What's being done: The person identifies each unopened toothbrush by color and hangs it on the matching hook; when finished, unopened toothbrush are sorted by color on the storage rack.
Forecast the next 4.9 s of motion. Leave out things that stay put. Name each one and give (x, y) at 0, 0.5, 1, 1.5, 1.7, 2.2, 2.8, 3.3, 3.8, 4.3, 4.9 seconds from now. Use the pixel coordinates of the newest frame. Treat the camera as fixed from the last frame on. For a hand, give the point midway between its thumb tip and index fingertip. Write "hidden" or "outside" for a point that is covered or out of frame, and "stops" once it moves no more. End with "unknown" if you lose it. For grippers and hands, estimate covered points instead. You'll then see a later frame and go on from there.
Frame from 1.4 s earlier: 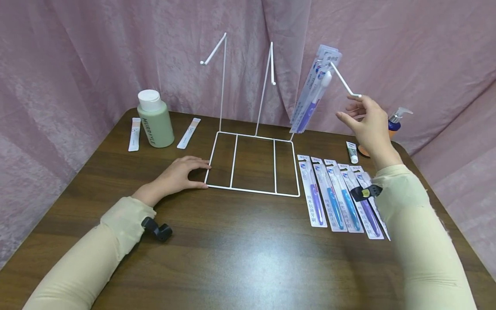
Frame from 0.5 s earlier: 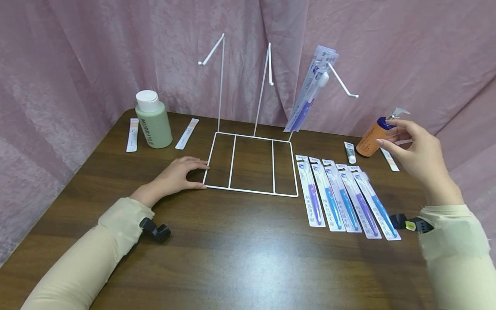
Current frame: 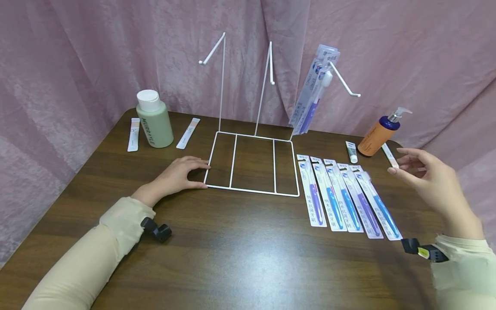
packaged blue toothbrush: (377, 202) (377, 202) (377, 202) (377, 202) (378, 203) (378, 202) (388, 196) (392, 179) (388, 154) (378, 133) (363, 135)
right hand: (390, 160) (382, 183) (370, 195) (371, 197) (371, 198) (371, 198) (382, 191) (390, 175) (389, 155) (375, 140) (363, 143)

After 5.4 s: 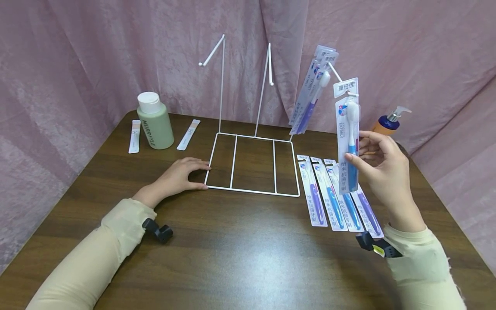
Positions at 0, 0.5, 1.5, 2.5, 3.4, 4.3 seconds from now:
packaged blue toothbrush: (348, 137) (341, 129) (326, 107) (318, 99) stops
right hand: (350, 145) (341, 137) (323, 114) (314, 110) (337, 115) (376, 150)

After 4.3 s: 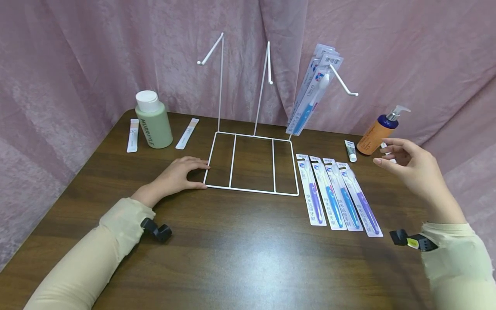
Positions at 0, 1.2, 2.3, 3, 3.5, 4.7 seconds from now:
packaged purple toothbrush: (360, 199) (360, 199) (360, 200) (365, 195) (376, 178) (370, 124)
right hand: (375, 150) (359, 193) (357, 201) (362, 196) (373, 181) (368, 143)

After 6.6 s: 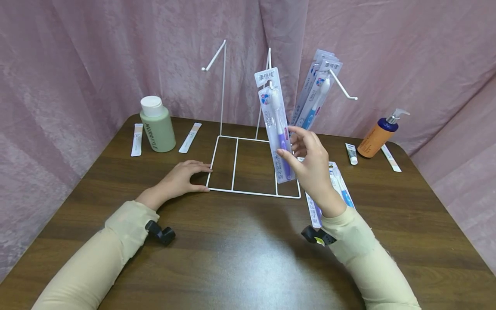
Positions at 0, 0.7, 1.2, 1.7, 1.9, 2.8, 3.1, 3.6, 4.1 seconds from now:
packaged purple toothbrush: (276, 126) (270, 109) (268, 97) (268, 91) (267, 90) (263, 83) stops
right hand: (281, 140) (271, 122) (268, 109) (268, 102) (266, 101) (271, 104) (278, 109) (290, 121) (313, 145)

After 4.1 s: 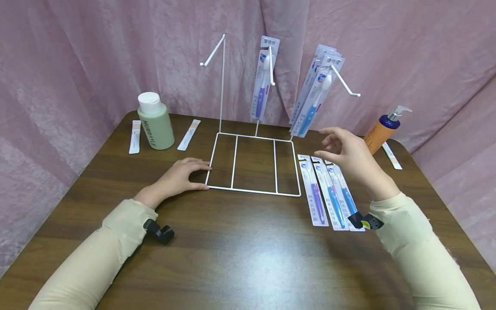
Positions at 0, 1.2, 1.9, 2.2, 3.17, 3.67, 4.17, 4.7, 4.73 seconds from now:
packaged blue toothbrush: (344, 195) (344, 195) (344, 195) (347, 194) (354, 190) (367, 171) (383, 149) (371, 132) (368, 131)
right hand: (314, 143) (340, 189) (340, 191) (343, 191) (350, 186) (366, 169) (384, 151) (370, 141) (368, 141)

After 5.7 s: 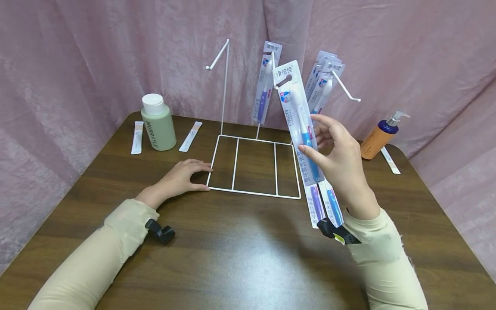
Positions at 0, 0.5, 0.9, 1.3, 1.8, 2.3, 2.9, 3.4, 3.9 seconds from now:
packaged blue toothbrush: hidden (285, 127) (280, 120) (276, 111) (272, 101) (269, 95) (265, 90) stops

